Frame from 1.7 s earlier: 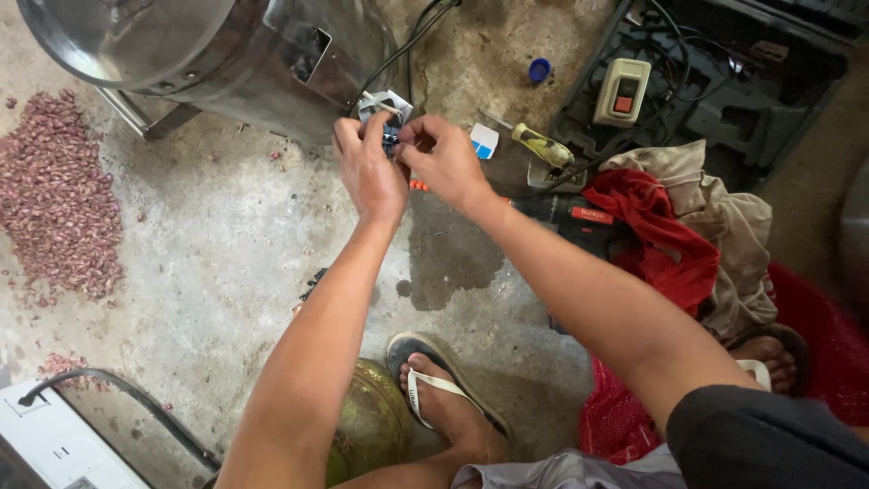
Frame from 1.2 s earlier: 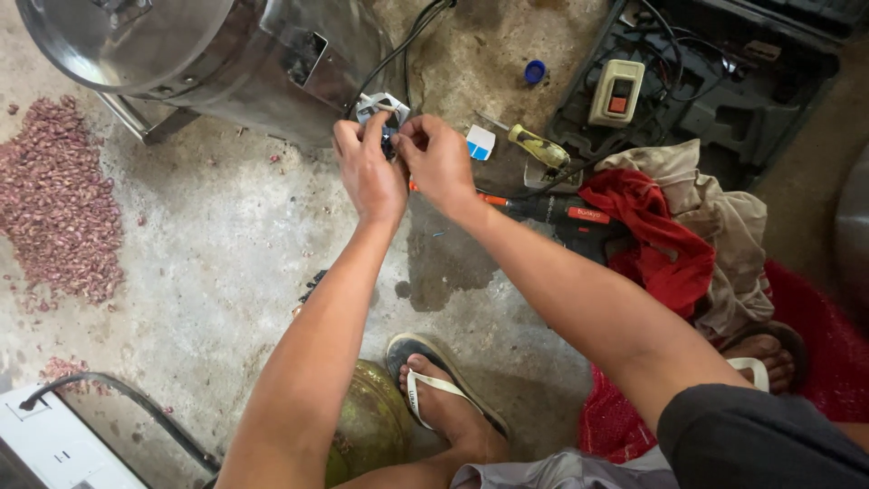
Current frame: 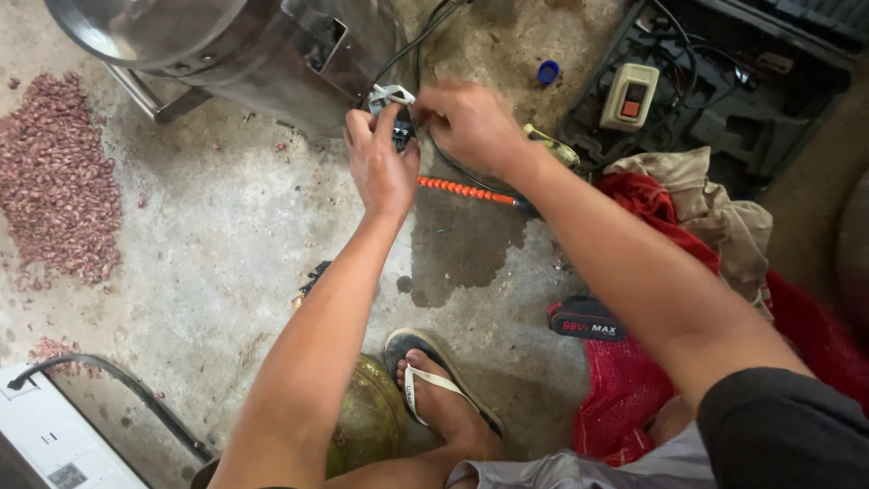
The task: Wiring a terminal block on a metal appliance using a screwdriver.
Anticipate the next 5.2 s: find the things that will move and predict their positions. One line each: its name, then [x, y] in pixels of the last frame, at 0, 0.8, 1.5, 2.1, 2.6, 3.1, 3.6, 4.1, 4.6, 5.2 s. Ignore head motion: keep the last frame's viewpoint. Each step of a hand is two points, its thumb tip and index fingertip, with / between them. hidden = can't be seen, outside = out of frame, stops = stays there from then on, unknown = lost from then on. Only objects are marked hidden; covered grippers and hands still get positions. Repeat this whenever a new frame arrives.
black power cable: [415, 65] [419, 65] [420, 62] [420, 61] [429, 56] [432, 52] [429, 54] stops
left hand: [409, 148]/[402, 107] [408, 146]/[403, 107] [408, 148]/[383, 117] [406, 148]/[385, 115] [405, 152]/[390, 108] [401, 154]/[394, 106] [402, 153]/[393, 108] [404, 153]/[393, 108] [405, 153]/[402, 129] [406, 154]/[396, 133]
right hand: [434, 121]/[425, 115] [429, 117]/[411, 112] [418, 122]/[413, 117] [420, 131]/[413, 121] [415, 129]/[412, 123] [415, 129]/[412, 122] [415, 131]/[411, 121] [416, 125]/[412, 117] [416, 122]/[410, 119] [409, 130]/[407, 125]

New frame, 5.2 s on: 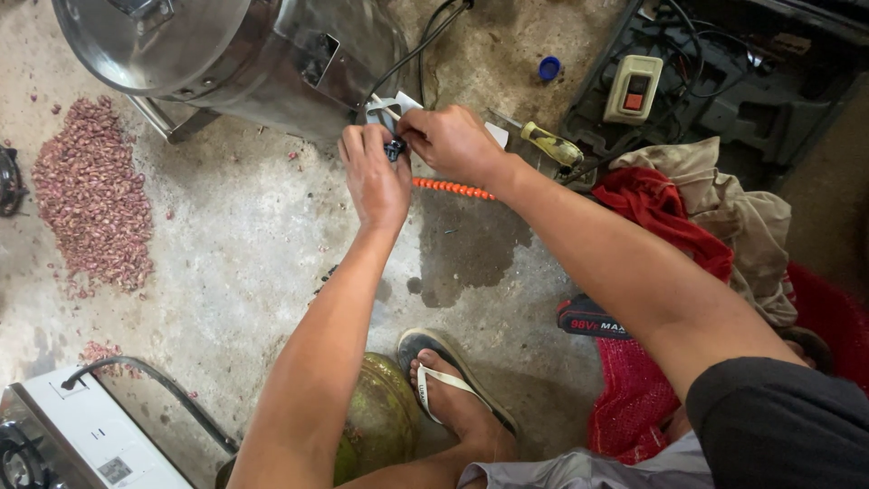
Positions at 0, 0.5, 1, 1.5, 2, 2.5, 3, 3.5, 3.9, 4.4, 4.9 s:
left hand: [404, 163]/[390, 143] [405, 160]/[386, 137] [404, 161]/[387, 129] [400, 160]/[384, 125] [402, 159]/[385, 122] [397, 156]/[377, 124] [397, 160]/[381, 127] [396, 163]/[377, 134] [399, 161]/[376, 137] [401, 161]/[377, 135] [403, 148]/[375, 126]
right hand: [403, 139]/[403, 134] [406, 139]/[410, 134] [408, 138]/[407, 119] [406, 140]/[411, 132] [404, 135]/[401, 128] [410, 126]/[409, 114] [406, 126]/[406, 134] [405, 132]/[405, 127] [406, 133]/[403, 130] [410, 138]/[401, 143] [510, 151]/[511, 124]

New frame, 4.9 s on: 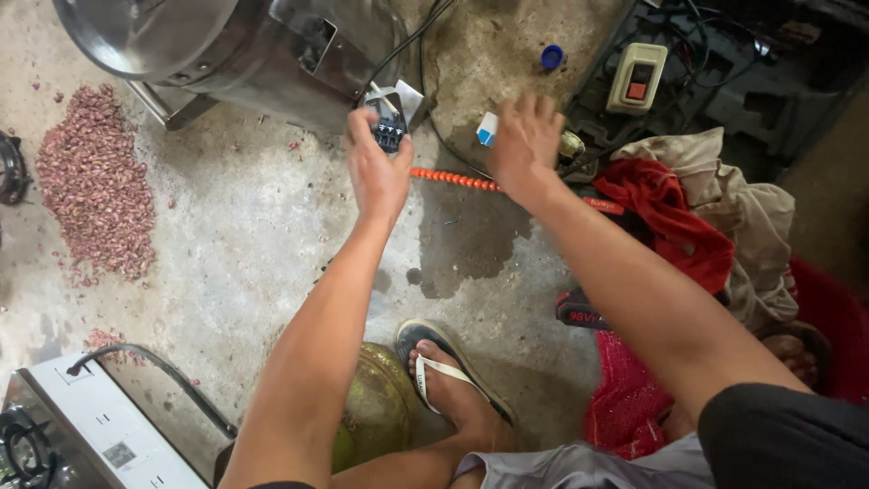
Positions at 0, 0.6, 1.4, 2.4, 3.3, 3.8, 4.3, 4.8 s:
yellow-handled screwdriver: [569, 143] [512, 194] [453, 248] [446, 243] [446, 231] [434, 199] [438, 232] [449, 217]
left hand: [404, 141]/[376, 118] [416, 145]/[390, 124] [417, 155]/[402, 130] stops
right hand: [513, 144]/[515, 116] [518, 131]/[523, 119] [447, 192]/[438, 182] [441, 192]/[442, 180] [438, 190]/[435, 176] [437, 177]/[436, 177] [431, 182]/[431, 181] [431, 178]/[440, 174]

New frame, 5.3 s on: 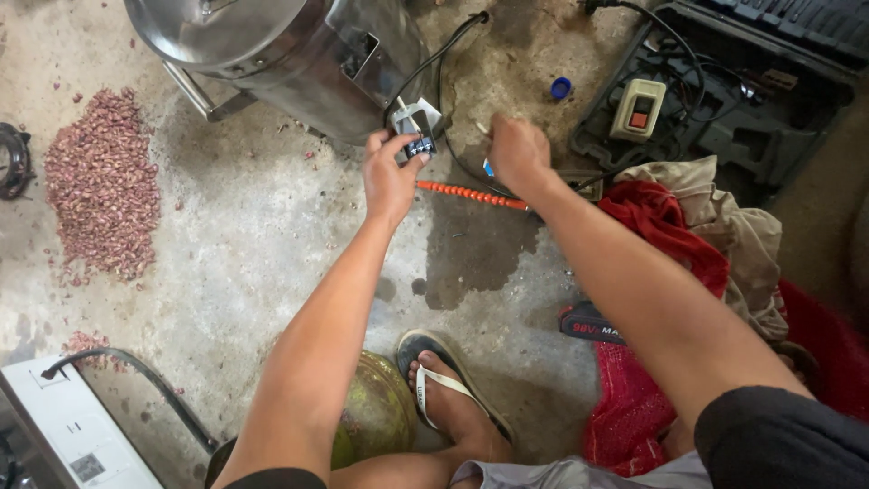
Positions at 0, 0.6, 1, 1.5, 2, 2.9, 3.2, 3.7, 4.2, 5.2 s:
yellow-handled screwdriver: [486, 133] [518, 132] stops
right hand: [493, 148]/[499, 140] [418, 142]/[419, 134] [432, 127]/[427, 130] [434, 118]/[431, 119] [428, 131]/[424, 112] [424, 137]/[422, 117] [425, 137]/[425, 115] [424, 135]/[428, 116] [424, 138]/[424, 117] [430, 127]/[432, 108]

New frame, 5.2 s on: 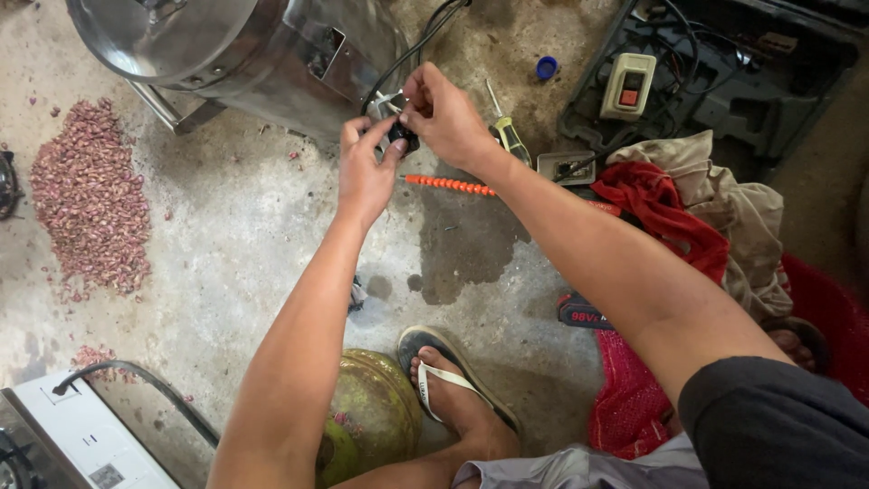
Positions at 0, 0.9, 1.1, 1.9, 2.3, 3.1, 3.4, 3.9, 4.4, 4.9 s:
right hand: [410, 118]/[411, 98] [405, 111]/[411, 84] [401, 111]/[408, 84] [405, 119]/[395, 100] [402, 116]/[397, 114] [413, 120]/[404, 114] [407, 123]/[405, 113] [404, 133]/[404, 119] [398, 133]/[404, 119] [398, 138]/[402, 120]

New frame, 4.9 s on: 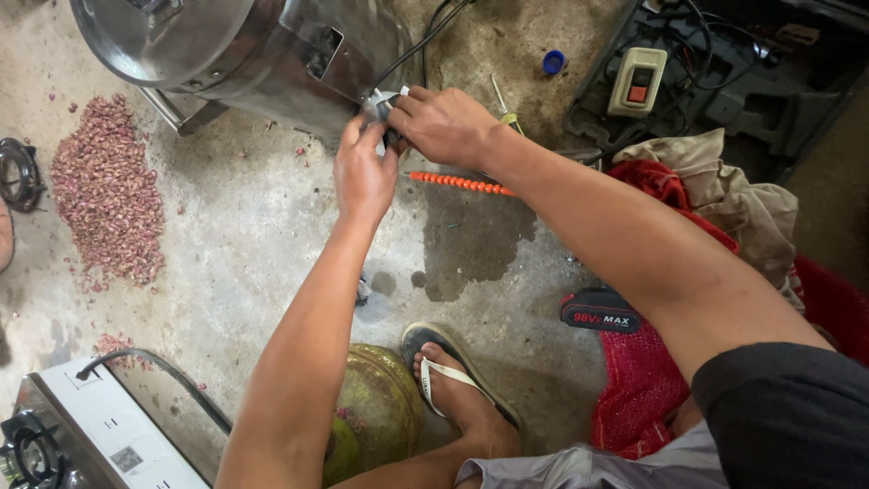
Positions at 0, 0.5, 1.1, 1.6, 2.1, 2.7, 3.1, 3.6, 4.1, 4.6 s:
left hand: [395, 149]/[387, 125] [393, 143]/[385, 123] [385, 128]/[382, 114] [381, 127]/[382, 113] [381, 121]/[382, 111] [373, 128]/[373, 115] [401, 140]/[371, 100] [401, 143]/[374, 104] [401, 150]/[377, 110] [401, 155]/[380, 120]
right hand: [401, 135]/[405, 117] [410, 119]/[405, 111] [414, 110]/[400, 102] [406, 106]/[398, 104] [409, 104]/[399, 102] [396, 117]/[388, 114] [391, 107]/[385, 106] [391, 101]/[388, 97] [391, 108]/[394, 107] [393, 115]/[395, 110]

